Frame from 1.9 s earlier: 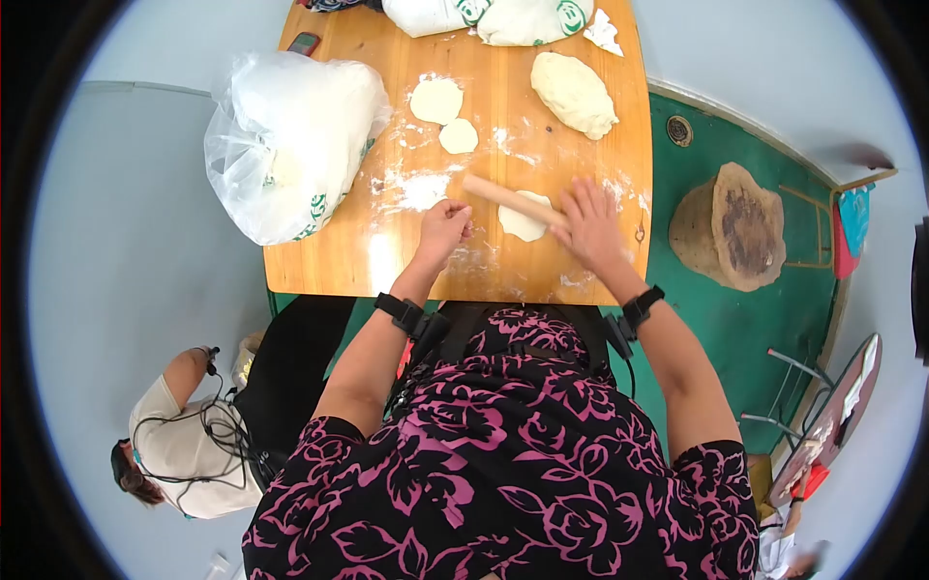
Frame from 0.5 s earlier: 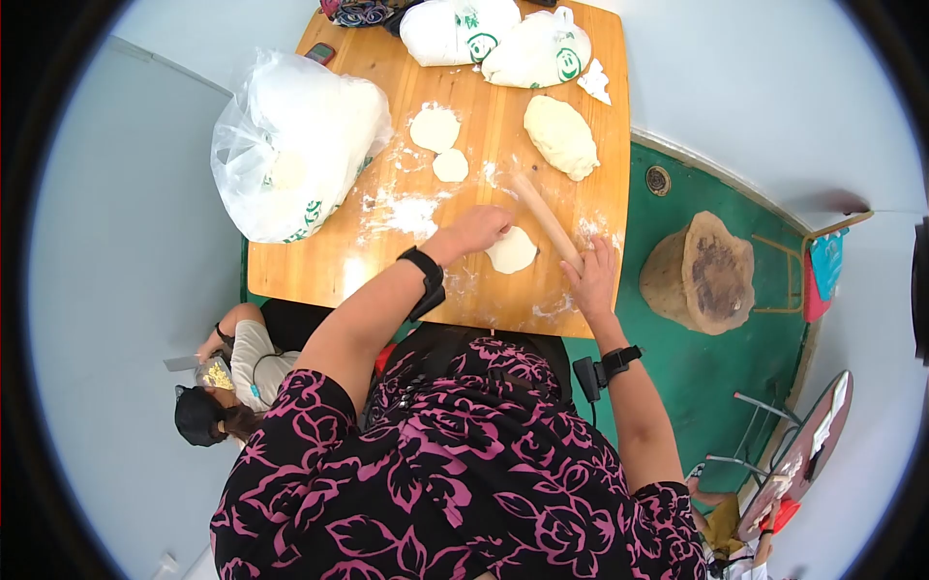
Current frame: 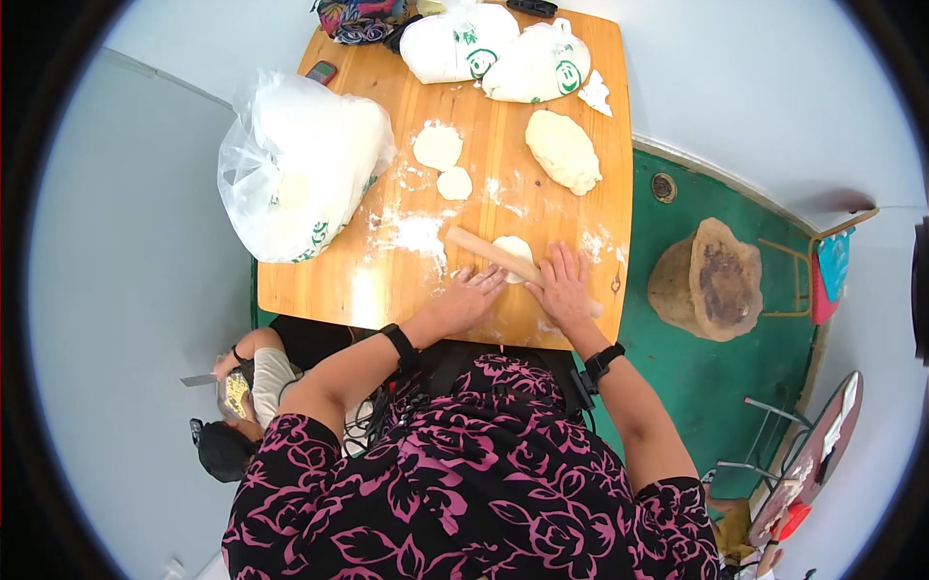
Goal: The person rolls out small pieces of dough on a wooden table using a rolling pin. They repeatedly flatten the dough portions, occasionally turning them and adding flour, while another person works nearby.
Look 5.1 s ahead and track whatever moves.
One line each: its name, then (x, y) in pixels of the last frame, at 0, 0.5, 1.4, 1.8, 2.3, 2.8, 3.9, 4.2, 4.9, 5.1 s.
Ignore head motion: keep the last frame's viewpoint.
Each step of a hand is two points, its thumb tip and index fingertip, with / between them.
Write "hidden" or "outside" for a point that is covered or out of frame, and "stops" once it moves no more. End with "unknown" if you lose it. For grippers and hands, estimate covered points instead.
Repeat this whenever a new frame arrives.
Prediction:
wooden rolling pin: (523, 268) (520, 256) (541, 237) (569, 239) (564, 249) (510, 264) (531, 214) (536, 227) (541, 230) (533, 234)
left hand: (487, 313)/(502, 282) (489, 313)/(502, 282) (490, 253)/(484, 244) (518, 274)/(518, 263) (512, 244)/(516, 236) (502, 332)/(512, 290) (536, 303)/(538, 263) (528, 320)/(538, 280) (519, 289)/(521, 272) (531, 286)/(526, 271)
right hand: (527, 286)/(543, 263) (531, 273)/(547, 239) (561, 269)/(576, 251) (586, 280)/(603, 265) (581, 284)/(596, 268) (538, 274)/(541, 248) (567, 253)/(576, 236) (576, 261)/(583, 243) (575, 268)/(583, 253) (569, 268)/(576, 252)

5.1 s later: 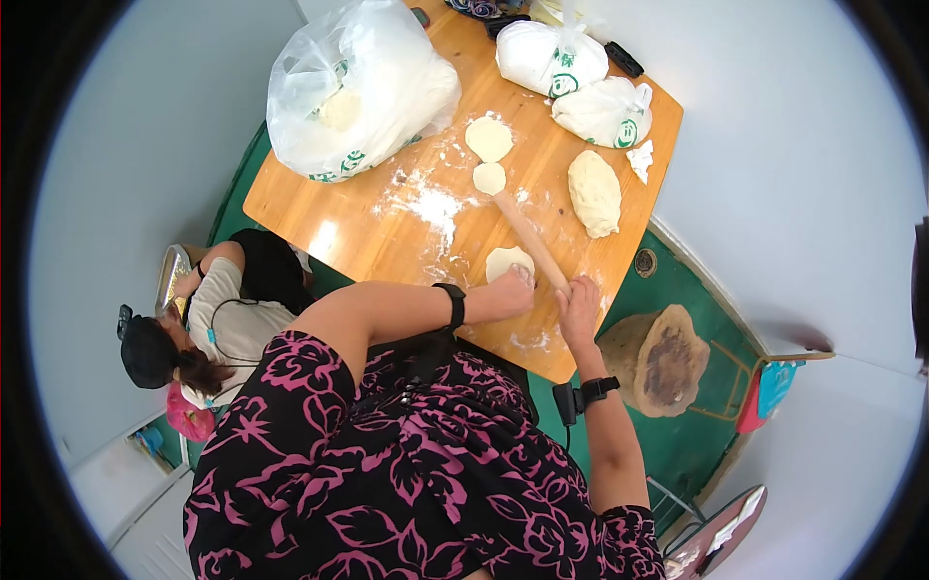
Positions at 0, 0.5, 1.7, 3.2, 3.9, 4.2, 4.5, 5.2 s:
wooden rolling pin: (540, 254) (541, 252) (517, 270) (570, 248) (571, 248) (565, 247) (537, 265) (537, 287)
flat round dough wrapper: (509, 265) (507, 264) (506, 281) (506, 263) (524, 143) (507, 144) stops
left hand: (520, 299)/(520, 284) (507, 299)/(505, 290) (489, 282)/(489, 269) (513, 253)/(508, 247) (515, 128)/(511, 126) (471, 139)/(470, 138) (484, 181)/(482, 181) (553, 226)/(547, 217)
right hand: (559, 296)/(572, 285) (558, 297)/(572, 285) (533, 293)/(548, 282) (566, 293)/(586, 298) (568, 294)/(587, 298) (564, 296)/(584, 296) (551, 305)/(572, 299) (595, 230)/(609, 220)

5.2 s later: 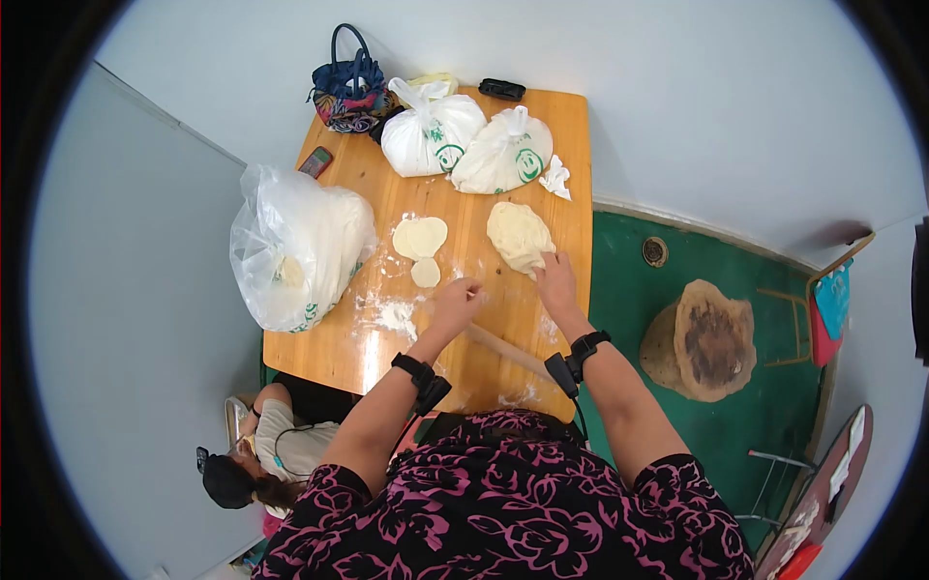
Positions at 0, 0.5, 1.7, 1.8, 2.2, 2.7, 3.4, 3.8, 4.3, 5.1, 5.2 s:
small piece of dough: hidden hidden hidden hidden (554, 278) (557, 276) (590, 227) hidden hidden hidden hidden
left hand: (482, 294)/(477, 286) (540, 284)/(544, 240) (545, 280)/(550, 247) (545, 278)/(551, 246) (544, 277)/(555, 258) (541, 273)/(554, 257) (547, 263)/(540, 231) (503, 270)/(528, 285) (465, 299)/(487, 293) (438, 290)/(472, 285) (424, 293)/(460, 286)
right hand: (533, 273)/(542, 257) (546, 274)/(552, 249) (554, 276)/(549, 263) (551, 271)/(551, 260) (554, 265)/(552, 269) (557, 269)/(556, 271) (590, 226)/(587, 224) (501, 314)/(503, 304) (436, 321)/(442, 283) (391, 302)/(394, 255) (394, 326)/(390, 281)

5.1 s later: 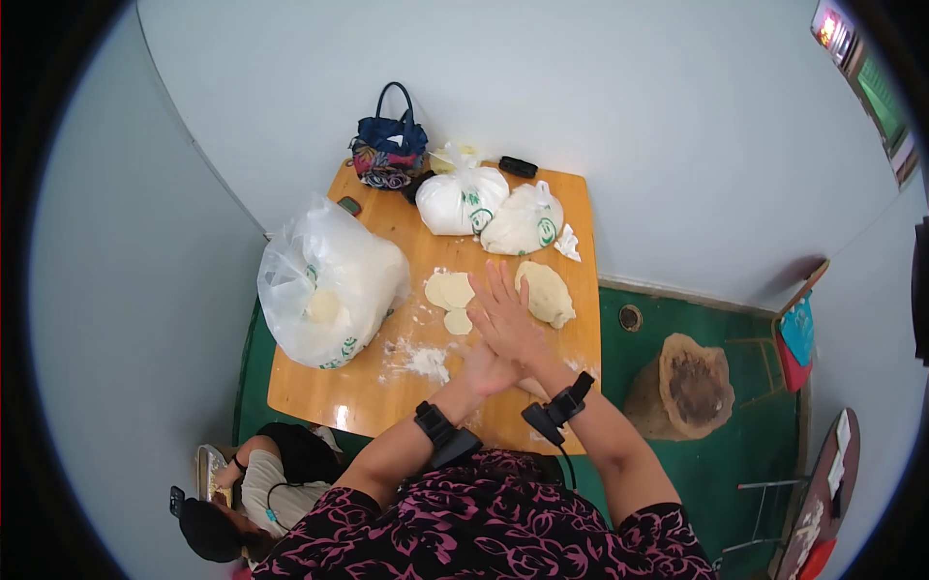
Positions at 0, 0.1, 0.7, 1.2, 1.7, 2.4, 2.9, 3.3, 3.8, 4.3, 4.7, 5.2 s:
wooden rolling pin: (530, 387) (530, 387) (530, 387) (530, 387) (530, 387) (530, 387) (530, 387) (511, 376) (536, 366) (565, 370) (577, 380) (578, 384)
small piece of dough: hidden hidden hidden hidden hidden hidden (488, 353) (432, 377) (445, 381) (445, 378) (442, 392) (448, 389)
left hand: (499, 322)/(527, 318) (488, 323)/(518, 318) (474, 326)/(513, 319) (490, 321)/(525, 314) (473, 312)/(510, 305) (478, 317)/(513, 315) (480, 337)/(499, 337) (431, 375)/(432, 371) (446, 392)/(441, 380) (455, 383)/(447, 382) (452, 393)/(444, 393) (454, 392)/(446, 389)
right hand: (466, 326)/(470, 284) (465, 349)/(463, 308) (444, 364)/(437, 321) (461, 326)/(467, 285) (475, 339)/(474, 298) (446, 335)/(447, 295) (476, 317)/(487, 289) (533, 398)/(537, 377) (554, 399)/(563, 385) (578, 397)/(586, 383) (586, 403)/(592, 389) (588, 406)/(594, 392)

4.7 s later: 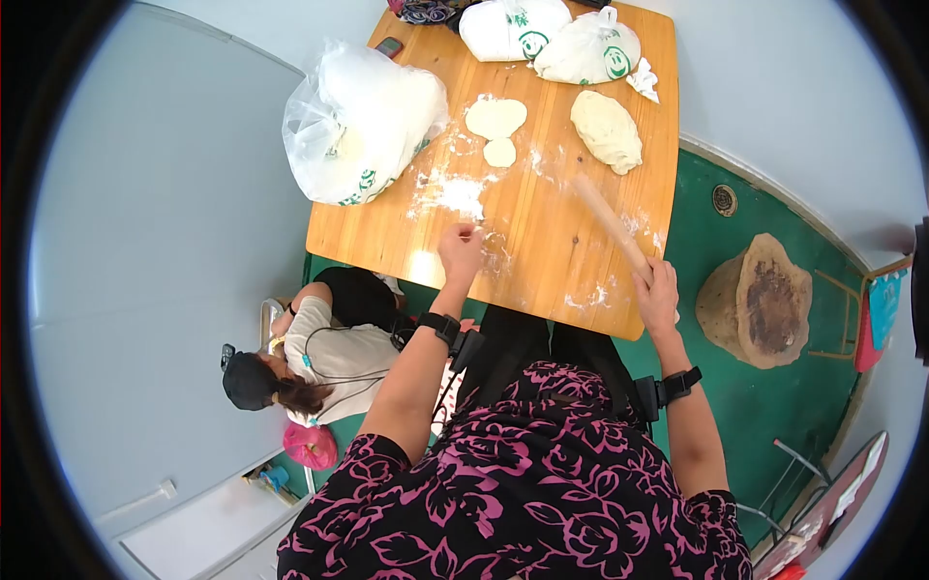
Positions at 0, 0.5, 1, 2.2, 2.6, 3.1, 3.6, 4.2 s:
wooden rolling pin: (624, 242) (625, 246) (632, 248) (625, 237) (581, 234) (565, 231) stops
small piece of dough: (473, 232) (481, 229) (482, 215) (558, 234) stops
left hand: (482, 234)/(474, 233) (486, 233)/(478, 229) (485, 236)/(485, 217) (560, 235)/(554, 225) (501, 230)/(489, 217) (534, 211)/(521, 182) (536, 216)/(526, 188) (532, 214)/(517, 188)
right hand: (637, 277)/(648, 260) (639, 282)/(651, 266) (648, 287)/(660, 271) (638, 274)/(651, 258) (600, 257)/(605, 238) (593, 249)/(600, 214) (590, 254)/(606, 218) (586, 265)/(598, 226)

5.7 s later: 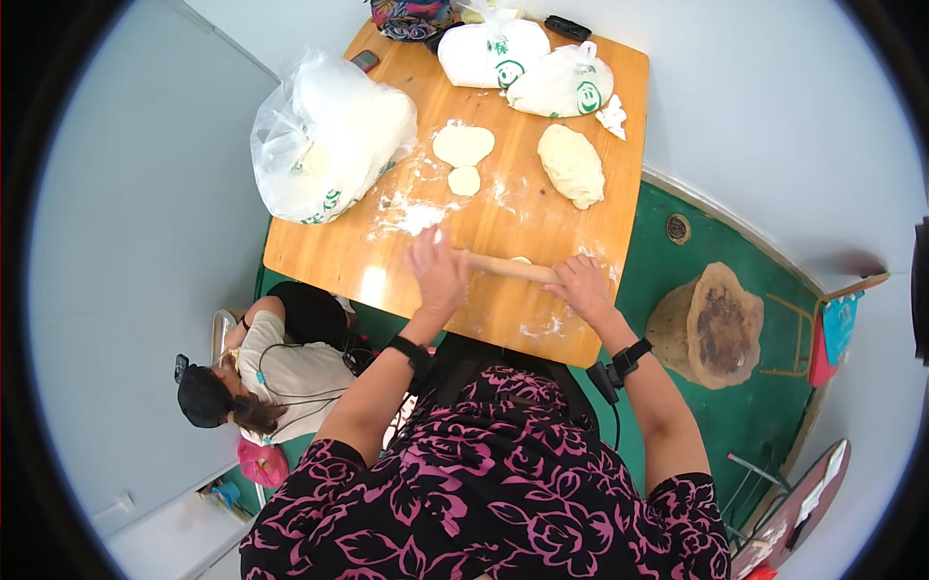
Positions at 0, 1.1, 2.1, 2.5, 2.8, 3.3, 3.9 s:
wooden rolling pin: (521, 270) (521, 270) (586, 253) (585, 283) (564, 292) (534, 269) (529, 266)
left hand: (461, 256)/(444, 230) (485, 257)/(470, 230) (519, 253)/(512, 242) (520, 258)/(515, 251) (501, 256)/(501, 250) (514, 258)/(510, 255) (524, 259)/(517, 256)
right hand: (549, 292)/(558, 272) (549, 281)/(562, 256) (612, 302)/(626, 289) (617, 325)/(628, 310) (607, 320)/(614, 301) (560, 280)/(567, 256) (547, 269)/(565, 232)

